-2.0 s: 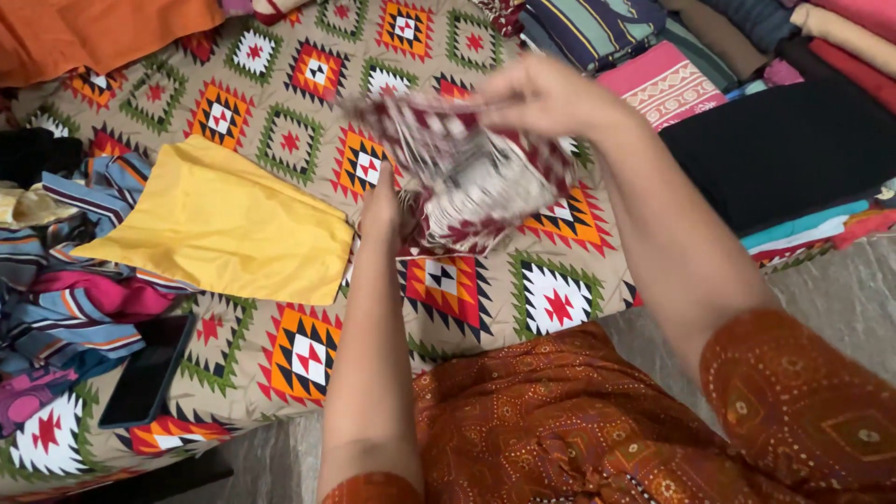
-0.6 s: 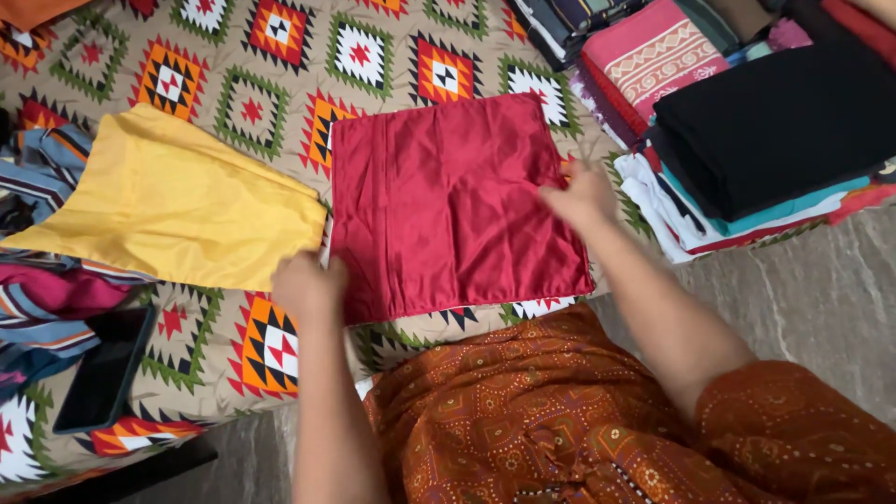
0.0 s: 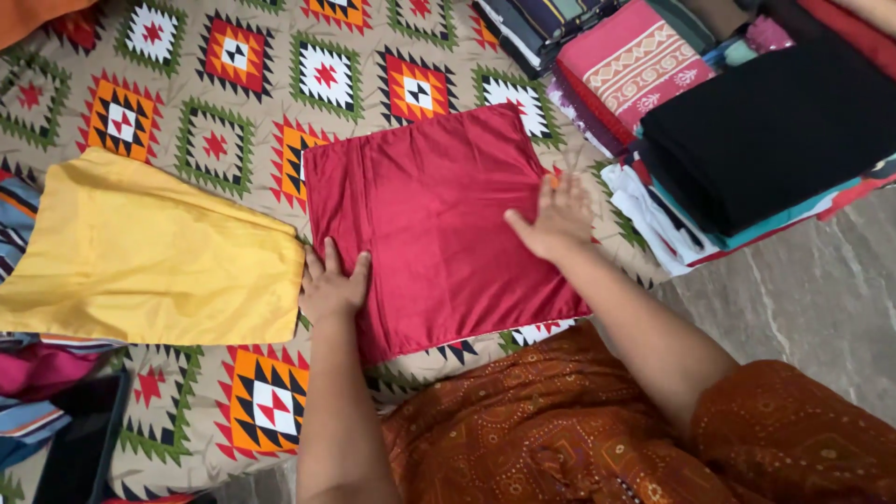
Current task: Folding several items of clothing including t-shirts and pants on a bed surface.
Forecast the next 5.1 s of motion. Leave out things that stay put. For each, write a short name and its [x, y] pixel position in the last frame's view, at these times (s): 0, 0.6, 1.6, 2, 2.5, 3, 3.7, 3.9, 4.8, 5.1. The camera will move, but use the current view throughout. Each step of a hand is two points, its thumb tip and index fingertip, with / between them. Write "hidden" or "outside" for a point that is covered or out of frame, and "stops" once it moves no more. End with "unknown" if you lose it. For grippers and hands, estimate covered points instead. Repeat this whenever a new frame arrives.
maroon patterned cushion cover with red back: [437, 231] [447, 249] [435, 225] [418, 175] [426, 171] [423, 171] [412, 257] [424, 261] [419, 254] [420, 252]
left hand: [373, 254]/[331, 234] [398, 205]/[373, 176] [323, 295]/[333, 258] [318, 244]/[316, 235] [319, 218]/[321, 207] [325, 217]/[316, 223] [313, 324]/[287, 325] [396, 266]/[378, 248] [412, 277]/[380, 261] [436, 269]/[396, 239]
right hand: [502, 215]/[544, 174] [444, 192]/[451, 150] [560, 227]/[529, 203] [557, 168]/[546, 169] [540, 154]/[542, 158] [536, 149]/[547, 151] [522, 213]/[522, 192] [459, 234]/[450, 207] [524, 203]/[541, 198] [507, 198]/[502, 202]

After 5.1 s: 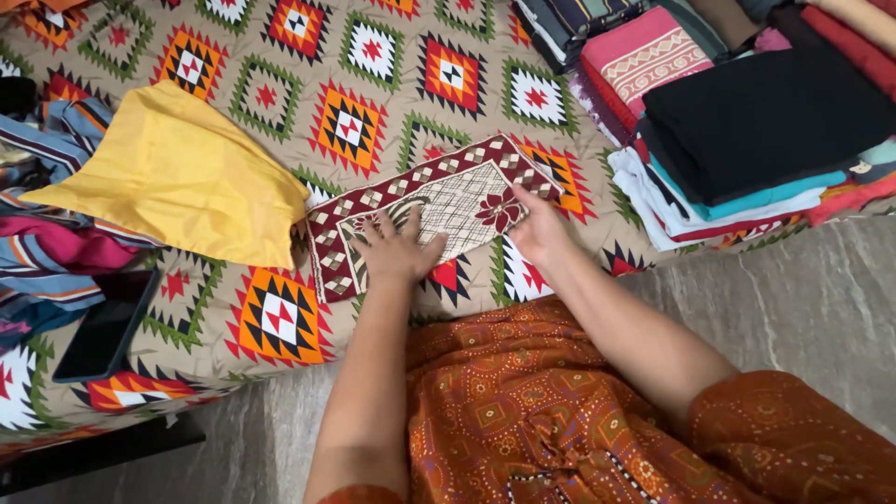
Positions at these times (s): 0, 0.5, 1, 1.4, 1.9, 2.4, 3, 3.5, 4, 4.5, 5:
maroon patterned cushion cover with red back: [431, 214] [425, 217] [346, 238] [337, 245] [346, 241] [398, 177] [522, 113] stops
yellow cushion cover: [179, 179] [179, 179] [179, 179] [179, 179] [179, 179] [177, 186] [250, 193] [360, 215] [400, 213] [395, 205] [397, 206]
left hand: [444, 232]/[412, 204] [420, 204]/[410, 202] [312, 231]/[326, 236] [335, 258]/[308, 252] [345, 271]/[319, 273] [308, 243]/[297, 240] [372, 229]/[367, 191] [457, 279]/[468, 245] [368, 288]/[358, 256] [399, 310]/[366, 255] [275, 292]/[265, 274]
right hand: [518, 182]/[514, 187] [467, 182]/[456, 182] [355, 289]/[347, 246] [358, 268]/[354, 236] [389, 236]/[391, 202] [453, 185]/[444, 148] [497, 184]/[500, 176] [450, 164]/[444, 149] [502, 185]/[515, 152] [507, 205]/[503, 166] [504, 253]/[479, 226]

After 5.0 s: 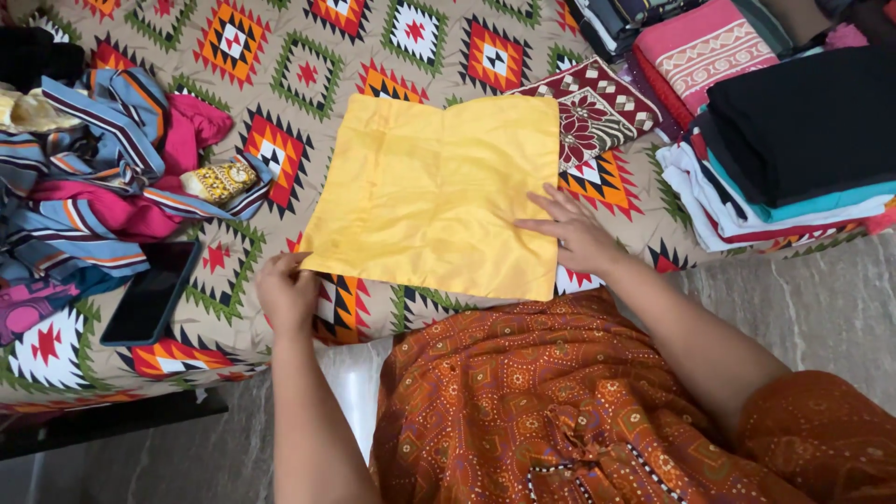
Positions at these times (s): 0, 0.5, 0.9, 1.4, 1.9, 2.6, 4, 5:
yellow cushion cover: [437, 193] [424, 204] [438, 201] [440, 192] [439, 185] [480, 200] [485, 206] [414, 191]
left hand: [309, 272]/[301, 253] [266, 235]/[265, 226] [329, 220]/[324, 216] [332, 222]/[318, 205] [332, 224]/[301, 214] [464, 229]/[441, 199] [381, 245]/[384, 232] [349, 198]/[375, 208]
right hand: [543, 249]/[520, 220] [576, 204]/[561, 199] [552, 183]/[548, 180] [549, 193]/[555, 173] [544, 185]/[559, 158] [469, 224]/[472, 189] [610, 178]/[604, 177] [395, 209]/[391, 180]

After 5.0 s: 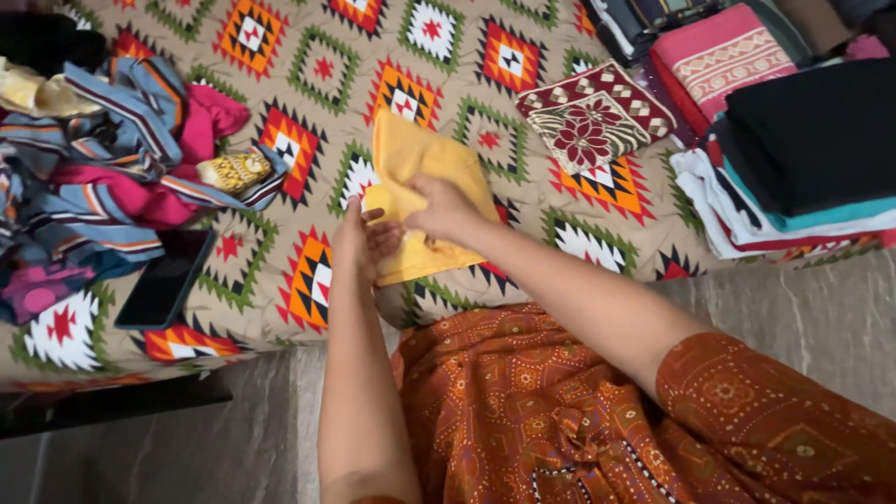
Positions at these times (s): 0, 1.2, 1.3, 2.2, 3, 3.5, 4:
maroon patterned cushion cover with red back: [594, 116] [594, 116] [594, 116] [594, 116] [594, 116] [594, 116] [646, 130]
yellow cushion cover: [427, 196] [427, 223] [429, 222] [601, 126] [598, 112] [636, 102] [624, 129]
left hand: [360, 199]/[384, 210] [378, 248]/[371, 233] [376, 244]/[374, 225] [469, 197]/[466, 188] [461, 215]/[450, 208] [412, 226]/[402, 223] [416, 216]/[398, 215]
right hand: [408, 214]/[404, 184] [469, 208]/[471, 179] [477, 208]/[485, 174] [605, 179]/[634, 148] [605, 163]/[642, 139] [638, 148]/[687, 125] [632, 168]/[655, 143]

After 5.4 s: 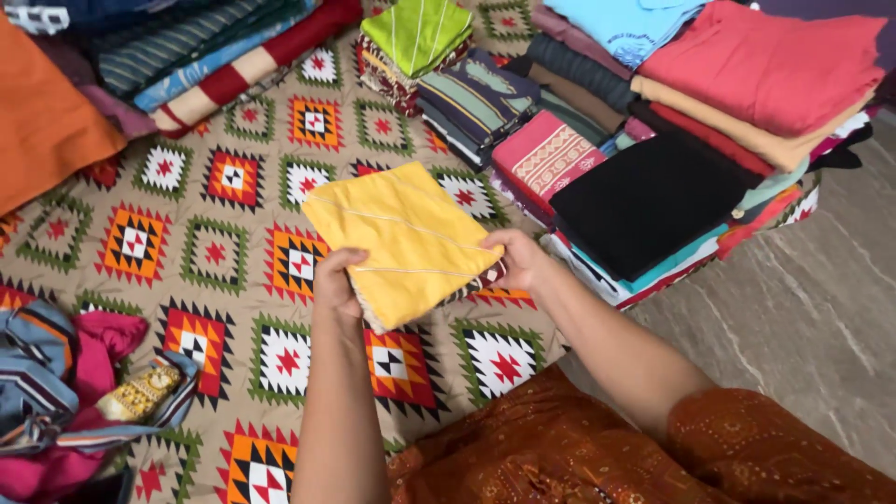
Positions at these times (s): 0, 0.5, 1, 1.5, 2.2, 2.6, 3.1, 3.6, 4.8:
maroon patterned cushion cover with red back: [469, 284] [422, 200] [370, 60] [431, 45] [426, 58] [400, 50] hidden hidden hidden
yellow cushion cover: [403, 241] [388, 158] [350, 25] [411, 10] [404, 13] [375, 10] hidden hidden hidden
pale yellow floral garment: [137, 392] [137, 392] [137, 392] [137, 392] [137, 392] [137, 392] [137, 392] [137, 392] [256, 231]
blue striped garment: [42, 378] [42, 378] [42, 378] [42, 378] [42, 378] [42, 378] [42, 378] outside [25, 304]
left hand: [364, 257]/[373, 225] [342, 197]/[360, 166] [330, 191]/[347, 175] [318, 209]/[336, 190] [324, 211]/[337, 196] [346, 233]/[343, 230] [226, 319]/[200, 325] [29, 407]/outside [373, 284]/[345, 246]
right hand: [483, 239]/[465, 240] [443, 147]/[429, 110] [386, 27]/outside [425, 48]/[451, 7] [424, 57]/[444, 18] [377, 162]/[376, 141] [319, 338]/[304, 312] [336, 359]/[304, 319] [312, 315]/[301, 319]

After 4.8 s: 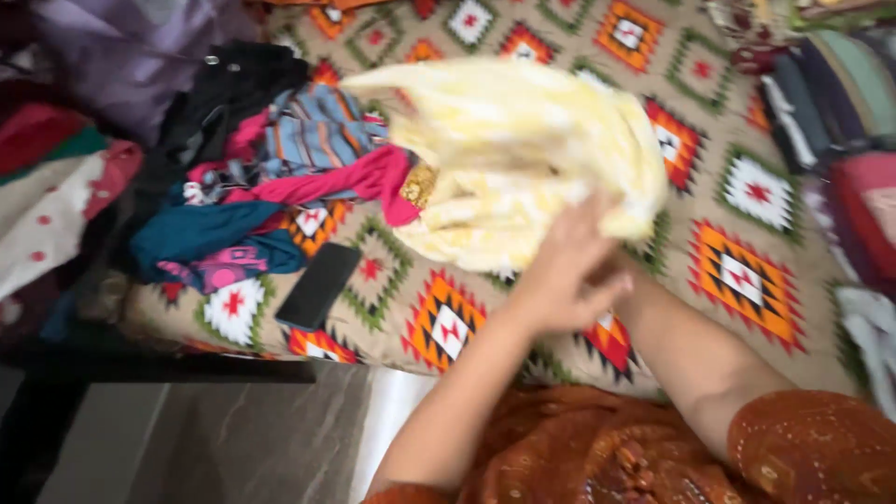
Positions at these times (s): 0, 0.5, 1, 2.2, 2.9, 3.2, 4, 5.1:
pale yellow floral garment: [518, 161] [590, 235] [624, 258] [631, 251] [616, 212] [625, 226] [606, 272] [533, 205]
blue striped garment: [315, 133] [315, 133] [315, 133] [315, 133] [355, 118] [330, 125] [309, 134] [309, 134]
bright pink garment: [343, 182] [343, 182] [343, 182] [348, 209] [329, 189] [212, 177] [244, 206] [244, 206]
left hand: [611, 273]/[607, 224] [504, 276]/[471, 251] [507, 217]/[490, 225] [409, 229]/[399, 227] [358, 143]/[359, 149] [217, 105]/[222, 105] [529, 256]/[460, 243] [441, 229]/[442, 229]
right hand: [512, 258]/[495, 252] [673, 244]/[649, 232] [689, 282]/[670, 281] [670, 287]/[693, 270] [689, 288]/[704, 265] [693, 281]/[705, 260] [644, 321]/[631, 307] [647, 264]/[646, 269]

